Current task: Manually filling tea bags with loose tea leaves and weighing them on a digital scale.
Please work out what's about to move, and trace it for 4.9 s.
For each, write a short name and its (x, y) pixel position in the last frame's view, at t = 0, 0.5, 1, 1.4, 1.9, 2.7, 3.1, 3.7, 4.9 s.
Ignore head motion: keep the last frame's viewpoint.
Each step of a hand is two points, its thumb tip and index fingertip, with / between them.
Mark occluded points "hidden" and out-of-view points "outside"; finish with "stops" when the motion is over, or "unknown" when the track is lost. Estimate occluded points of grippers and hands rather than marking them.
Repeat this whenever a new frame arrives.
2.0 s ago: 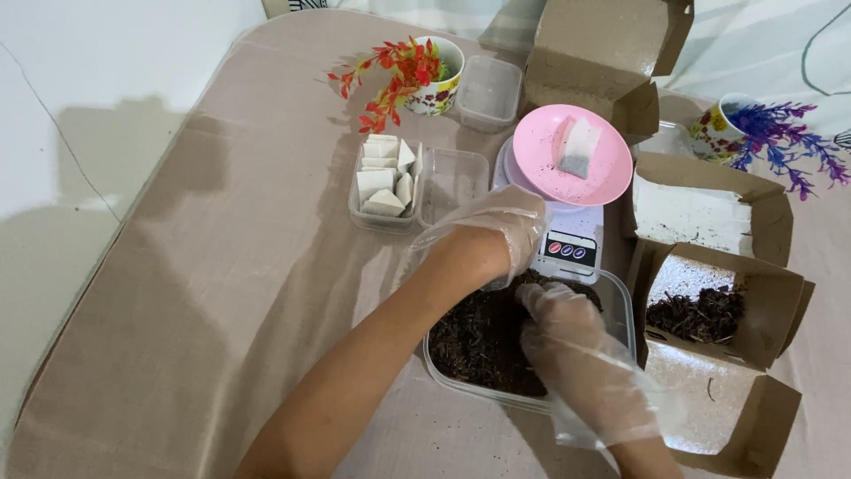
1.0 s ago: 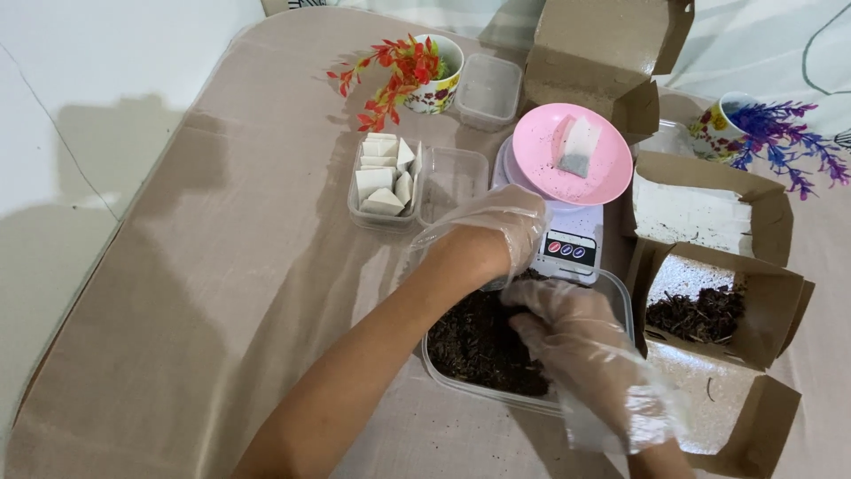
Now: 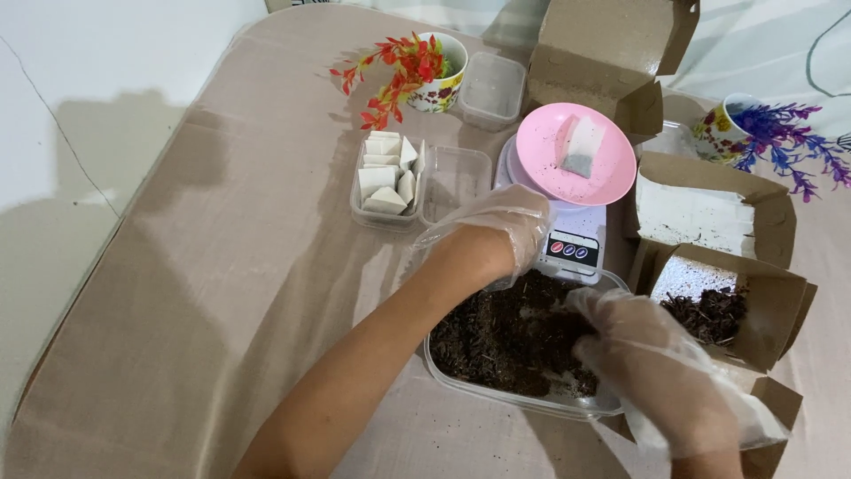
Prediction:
right hand: (591, 352)/(562, 316) (576, 328)/(563, 335) (577, 340)/(542, 330) (566, 326)/(564, 353) (571, 322)/(549, 326) (550, 319)/(542, 329) (556, 363)/(527, 342) (527, 343)/(494, 318) (617, 370)/(573, 303)

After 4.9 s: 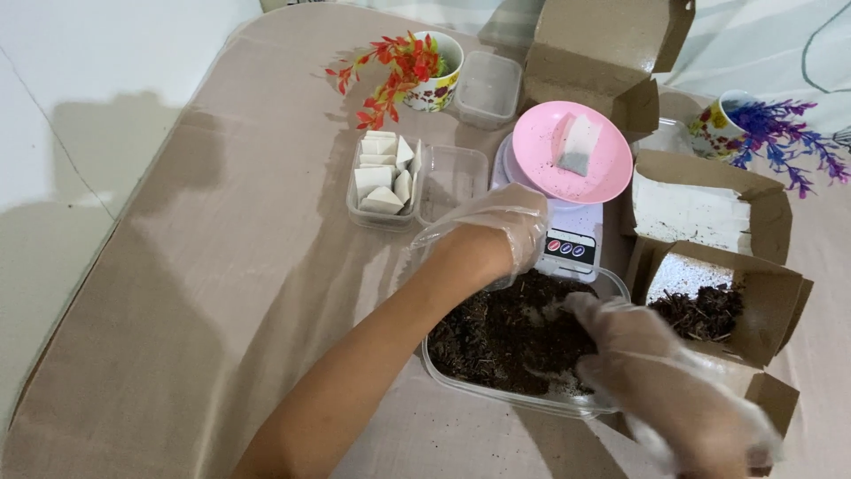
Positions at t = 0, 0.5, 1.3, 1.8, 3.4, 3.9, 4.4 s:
left hand: (516, 249)/(521, 252) (519, 248)/(521, 254) (520, 250)/(523, 257) (515, 240)/(520, 242) (590, 317)/(591, 330) (573, 260)/(591, 286) (586, 248)/(571, 259)
right hand: (614, 366)/(570, 300) (600, 338)/(551, 309) (605, 330)/(563, 326) (588, 333)/(572, 319) (612, 300)/(604, 292) (671, 298)/(640, 279) (625, 211)/(640, 178)

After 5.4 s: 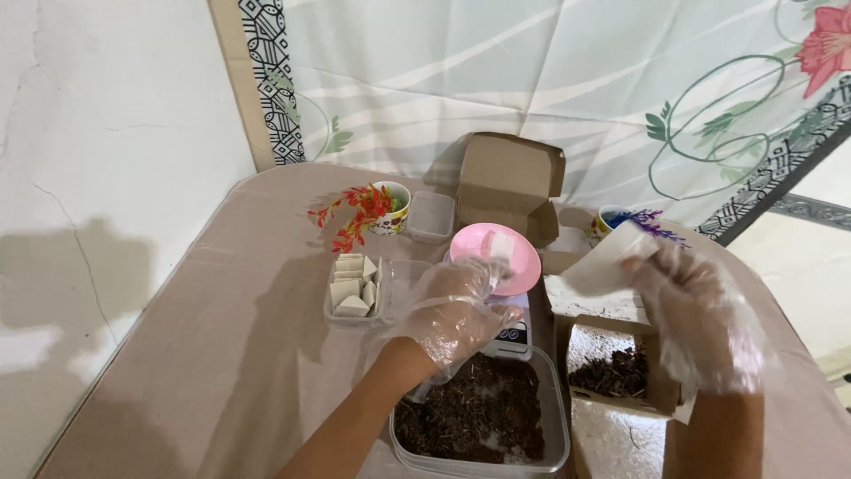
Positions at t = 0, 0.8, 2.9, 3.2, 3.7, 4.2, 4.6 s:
empty white tea bag: (609, 261) (521, 321) (513, 290) (529, 289) (536, 296) stops
left hand: (516, 314)/(506, 274) (517, 277)/(501, 290) (494, 269)/(486, 260) (517, 282)/(502, 277) (519, 287)/(517, 285) (532, 308)/(526, 281) (520, 296)/(522, 285)
right hand: (627, 264)/(616, 256) (549, 315)/(551, 302) (524, 322)/(523, 304) (526, 319)/(543, 326) (540, 312)/(549, 309) (535, 309)/(542, 300) (529, 321)/(546, 289)

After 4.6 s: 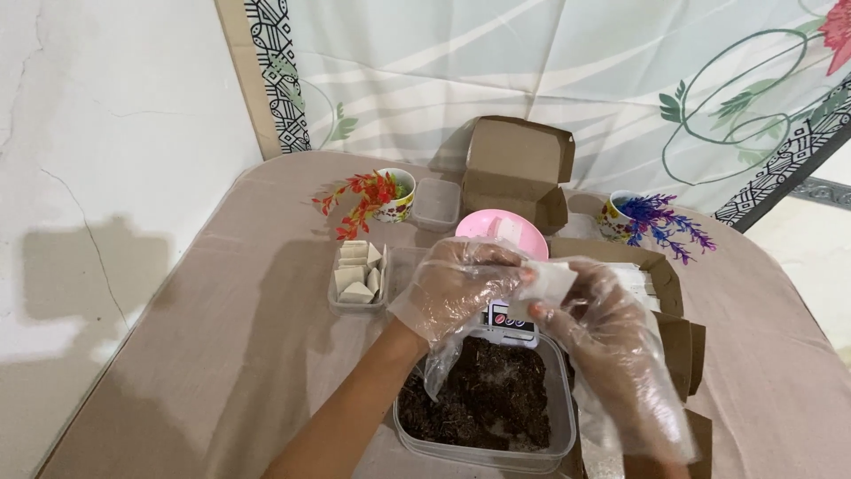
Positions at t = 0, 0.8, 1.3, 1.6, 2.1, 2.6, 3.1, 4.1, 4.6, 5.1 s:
empty white tea bag: (543, 286) (525, 296) (531, 298) (547, 286) (544, 281) (554, 283) (553, 279) (556, 276) (558, 279) (546, 291)
left hand: (524, 281)/(526, 271) (499, 277)/(498, 270) (513, 288)/(515, 285) (538, 294)/(531, 296) (543, 298)/(543, 292) (547, 302)/(543, 299) (537, 308)/(543, 295) (542, 300)/(546, 296) (552, 313)/(549, 297) (525, 281)/(524, 284)
right hand: (533, 307)/(551, 275) (538, 326)/(540, 313) (552, 304)/(555, 300) (552, 302)/(557, 296) (559, 304)/(557, 295) (555, 306)/(553, 301) (546, 314)/(556, 290) (549, 311)/(554, 301) (559, 308)/(559, 303) (566, 309)/(575, 307)

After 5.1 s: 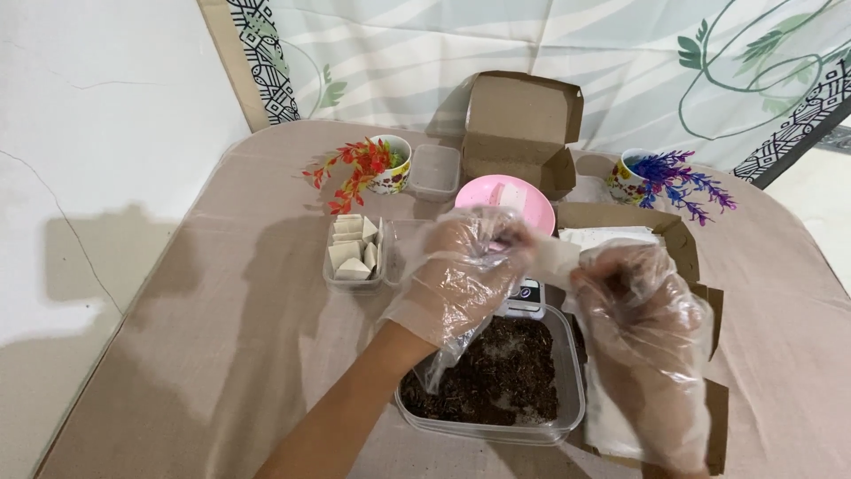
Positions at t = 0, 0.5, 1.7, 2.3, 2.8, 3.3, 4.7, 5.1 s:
empty white tea bag: (553, 261) (550, 283) (557, 272) (561, 274) (563, 270) (564, 272) (555, 284) (542, 281)
left hand: (529, 251)/(528, 254) (536, 280)/(539, 267) (530, 278)/(528, 277) (537, 283)/(548, 275) (531, 300)/(544, 271) (524, 311)/(548, 255) (525, 305)/(529, 317) (524, 297)/(526, 296)
right hand: (575, 280)/(586, 278) (605, 288)/(590, 282) (570, 288)/(582, 265) (560, 288)/(570, 281) (551, 291)/(551, 279) (561, 295)/(552, 284) (573, 307)/(563, 292) (609, 315)/(578, 282)

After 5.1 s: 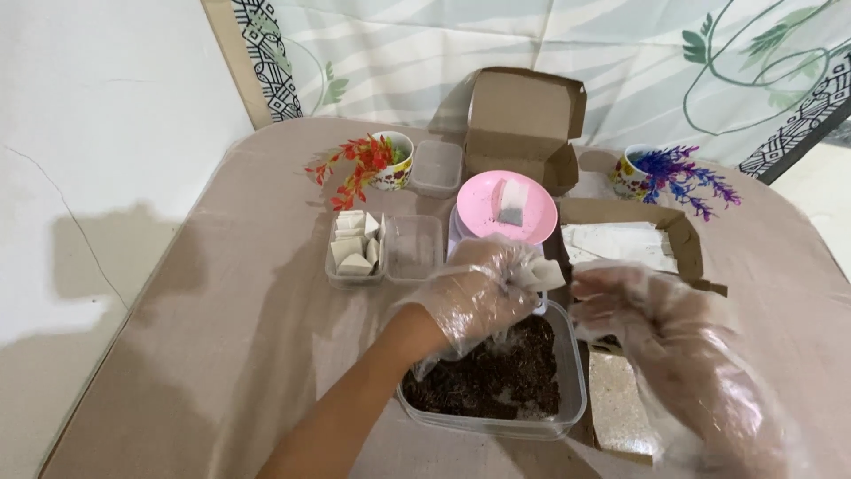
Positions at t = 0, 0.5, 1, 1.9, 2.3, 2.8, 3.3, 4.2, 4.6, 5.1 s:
empty white tea bag: (543, 275) (522, 275) (507, 275) (510, 279) (517, 294) (533, 331) (530, 335) (529, 337) (531, 338) (521, 318)
pinch of dark loose tea leaves: hidden hidden hidden (502, 341) (566, 315) (565, 326) (552, 335) (550, 338) (546, 340) (533, 341)
left hand: (525, 291)/(527, 290) (500, 291)/(492, 295) (498, 291)/(488, 290) (502, 300)/(490, 272) (501, 317)/(496, 311) (516, 344)/(510, 344) (519, 359)/(521, 363) (526, 358)/(517, 361) (519, 358)/(522, 360) (520, 357)/(519, 334)
right hand: (610, 309)/(578, 276) (551, 364)/(532, 373) (518, 356)/(502, 352) (526, 363)/(493, 354) (559, 326)/(548, 311) (559, 329)/(545, 316) (565, 334)/(540, 334) (578, 342)/(534, 320) (573, 335)/(543, 318) (547, 351)/(537, 355)

